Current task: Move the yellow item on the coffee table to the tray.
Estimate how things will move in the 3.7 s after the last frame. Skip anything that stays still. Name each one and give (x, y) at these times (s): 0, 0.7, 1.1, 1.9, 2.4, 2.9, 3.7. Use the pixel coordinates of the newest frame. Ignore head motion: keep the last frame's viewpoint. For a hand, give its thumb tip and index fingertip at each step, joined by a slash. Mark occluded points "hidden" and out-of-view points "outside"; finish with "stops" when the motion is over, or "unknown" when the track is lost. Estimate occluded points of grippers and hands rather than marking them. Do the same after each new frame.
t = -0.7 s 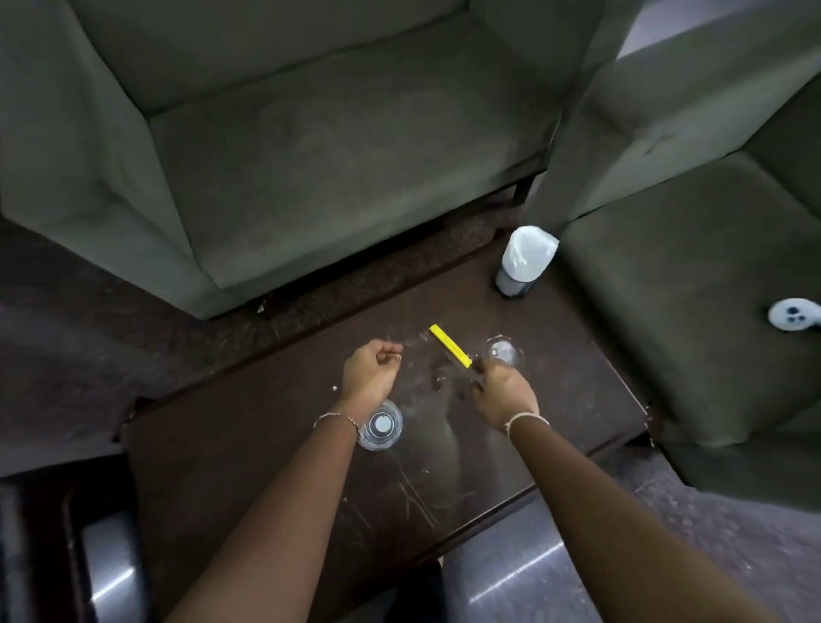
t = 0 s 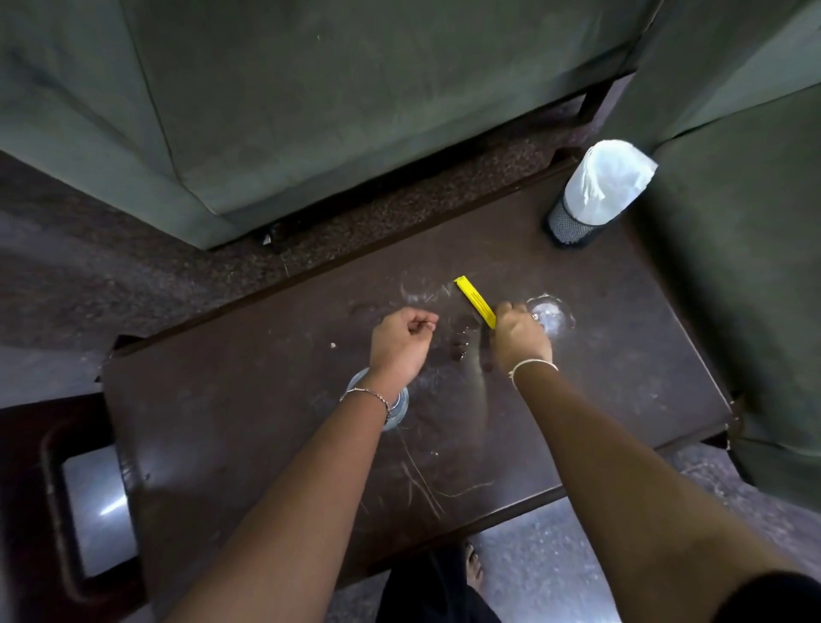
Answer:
yellow plastic sealing clip: (476, 302) (423, 429) outside outside outside outside outside
left hand: (428, 327)/(439, 321) (381, 443)/(381, 418) outside outside outside outside outside
right hand: (504, 332)/(504, 316) (473, 461)/(454, 470) outside outside outside outside outside

